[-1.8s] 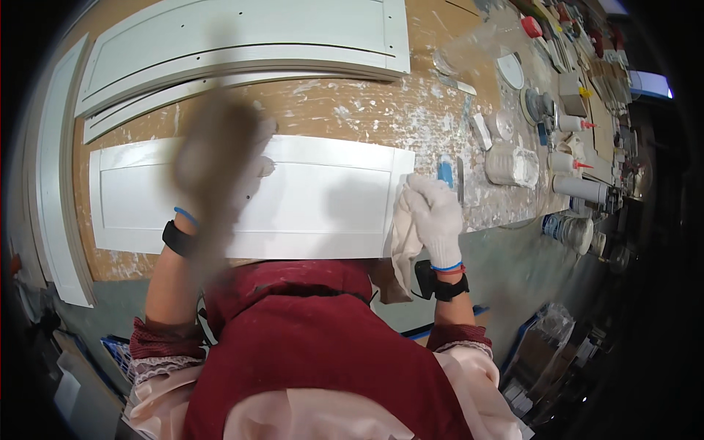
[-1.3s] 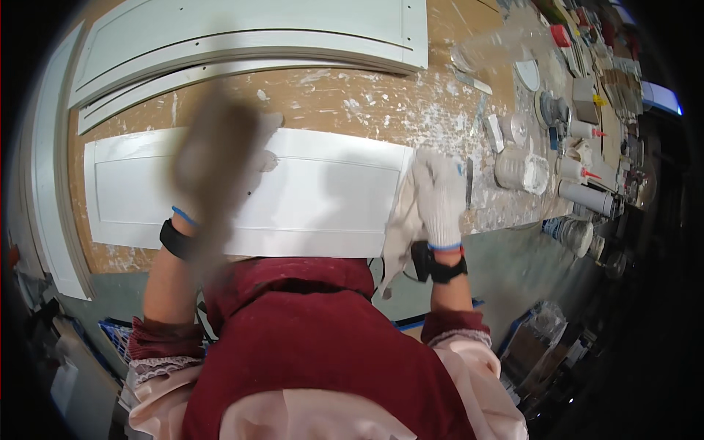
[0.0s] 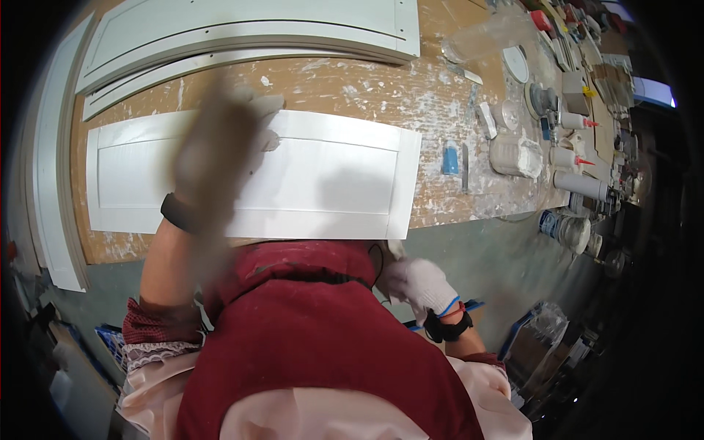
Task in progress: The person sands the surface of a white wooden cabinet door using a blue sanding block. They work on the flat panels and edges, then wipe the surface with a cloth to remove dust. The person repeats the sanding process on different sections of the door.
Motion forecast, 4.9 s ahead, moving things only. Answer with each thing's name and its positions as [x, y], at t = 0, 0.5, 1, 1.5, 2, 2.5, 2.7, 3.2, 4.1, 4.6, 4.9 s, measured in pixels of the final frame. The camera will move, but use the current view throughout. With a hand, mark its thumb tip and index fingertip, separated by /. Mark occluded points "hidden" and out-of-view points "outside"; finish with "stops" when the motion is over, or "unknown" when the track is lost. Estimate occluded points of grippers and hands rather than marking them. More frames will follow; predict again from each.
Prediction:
white cabinet door panel: [255, 178] [256, 175] [258, 176] [257, 174] [257, 176] [253, 170] [250, 171] [220, 176] [181, 178] [165, 163] [152, 164]
beige wiping cloth: [391, 264] [401, 231] [401, 202] [392, 202] [382, 195] [387, 201] [384, 190] [353, 231] [241, 195] [143, 191] [136, 194]
left hand: [266, 117]/[270, 110] [269, 136]/[271, 100] [261, 123]/[267, 102] [263, 132]/[277, 99] [266, 121]/[271, 101] [277, 131]/[281, 99] [282, 135]/[291, 99] [127, 164]/[114, 134] [127, 210]/[102, 186] [132, 210]/[105, 183] [127, 207]/[103, 182]
right hand: [398, 285]/[389, 274] [409, 213]/[407, 197] [410, 129]/[410, 118] [395, 144]/[397, 135] [388, 125]/[390, 129] [401, 109]/[405, 113] [398, 117]/[401, 119] [367, 186]/[362, 200] [242, 135]/[248, 125] [131, 149]/[135, 145] [126, 157]/[129, 152]

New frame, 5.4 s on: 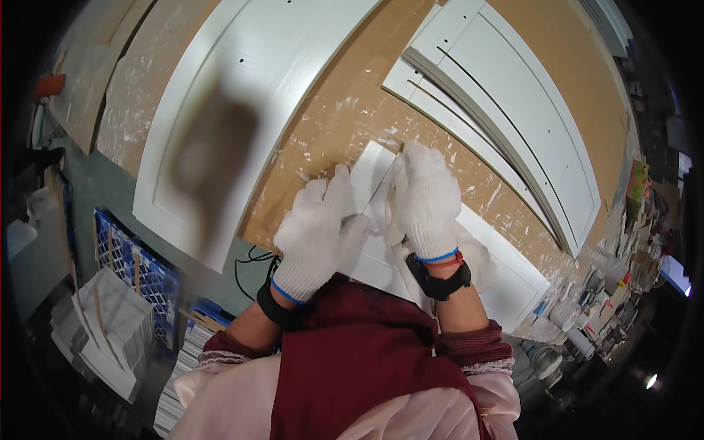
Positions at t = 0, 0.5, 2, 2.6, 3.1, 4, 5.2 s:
white cabinet door panel: [462, 244] [474, 247] [443, 247] [433, 243] [420, 265] [428, 267] [441, 240]
beige wiping cloth: [391, 220] [400, 204] [449, 273] [445, 270] [398, 237] [405, 233] [627, 204]
left hand: [363, 224]/[341, 168] [367, 225]/[343, 168] [322, 217]/[315, 193] [352, 225]/[329, 177] [361, 237]/[338, 182] [359, 237]/[336, 180] [326, 198]/[302, 149]
right hand: [399, 167]/[408, 162] [401, 146]/[405, 138] [445, 286]/[471, 265] [460, 247]/[469, 225] [378, 178]/[379, 174] [382, 169]/[381, 155] [631, 245]/[659, 253]

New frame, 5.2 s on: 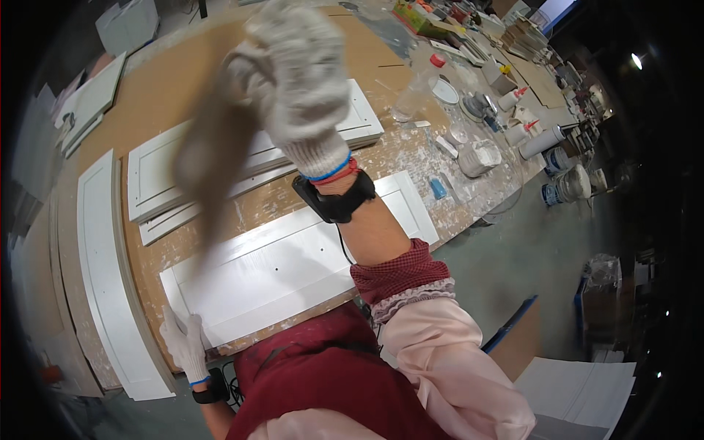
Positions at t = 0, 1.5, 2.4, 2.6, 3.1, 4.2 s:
white cabinet door panel: [299, 261] [293, 248] [246, 273] stops
beige wiping cloth: [269, 71] [246, 127] stops
blue sanding block: [437, 188] [358, 207] [203, 231] stops
left hand: [193, 318]/[164, 306] [231, 298]/[199, 291] [230, 308]/[219, 296] stops
right hand: [236, 99]/[233, 56] [358, 206]/[353, 193] [202, 238]/[203, 224] stops

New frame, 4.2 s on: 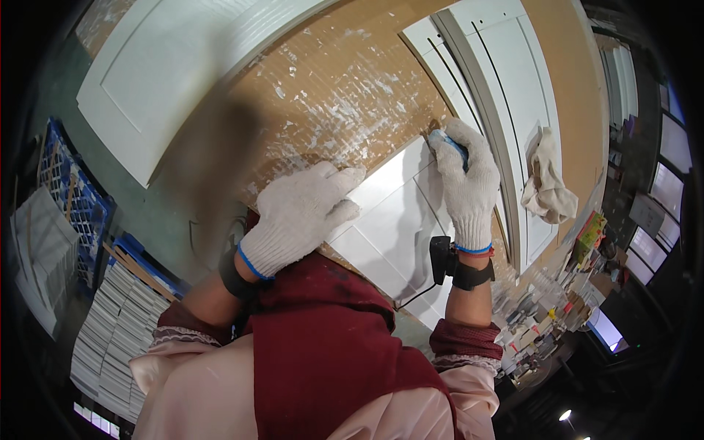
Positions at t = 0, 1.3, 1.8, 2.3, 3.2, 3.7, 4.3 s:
white cabinet door panel: [418, 231] [418, 233] [415, 232] [413, 240] [430, 264] [420, 260] [419, 259]
blue sanding block: [453, 147] [466, 149] [445, 151] [461, 181] [405, 271] [371, 225] [334, 232]
left hand: [354, 211]/[353, 178] [352, 209]/[352, 176] [349, 205]/[352, 173] [345, 185]/[352, 164] [355, 186]/[343, 178] [364, 186]/[352, 169] [363, 181]/[352, 165]
right hand: [441, 141]/[450, 127] [454, 140]/[463, 132] [435, 145]/[445, 131] [446, 175]/[460, 160] [397, 272]/[408, 253] [363, 224]/[375, 205] [325, 235]/[337, 209]

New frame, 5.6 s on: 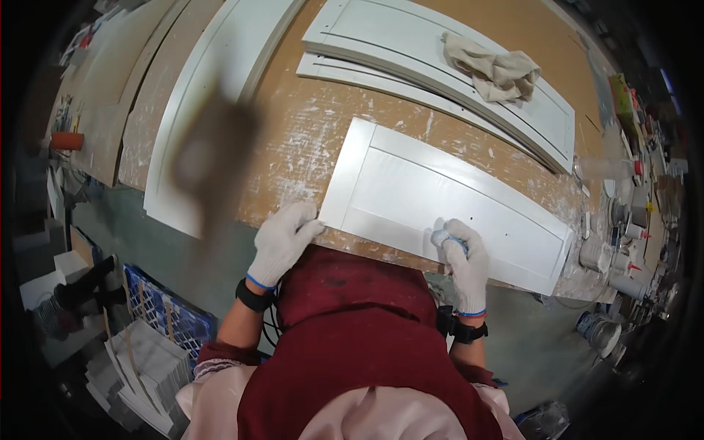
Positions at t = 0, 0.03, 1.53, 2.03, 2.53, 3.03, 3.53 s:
white cabinet door panel: [445, 207] [446, 206] [419, 192] [413, 184] [458, 173] [458, 173] [408, 190]
beige wiping cloth: [495, 70] [495, 70] [495, 70] [495, 70] [495, 70] [478, 62] [422, 168]
blue sanding block: [453, 242] [453, 243] [397, 124] [410, 118] [345, 174] [318, 176] [352, 167]
left hand: [324, 222]/[313, 221] [318, 223]/[309, 222] [370, 182]/[343, 140] [368, 181]/[344, 137] [336, 157]/[351, 147] [341, 171]/[345, 167] [360, 177]/[347, 156]
right hand: [448, 239]/[450, 227] [449, 241]/[451, 228] [389, 120]/[398, 123] [395, 117]/[405, 112] [362, 181]/[357, 129] [472, 67]/[479, 45] [409, 151]/[409, 144]

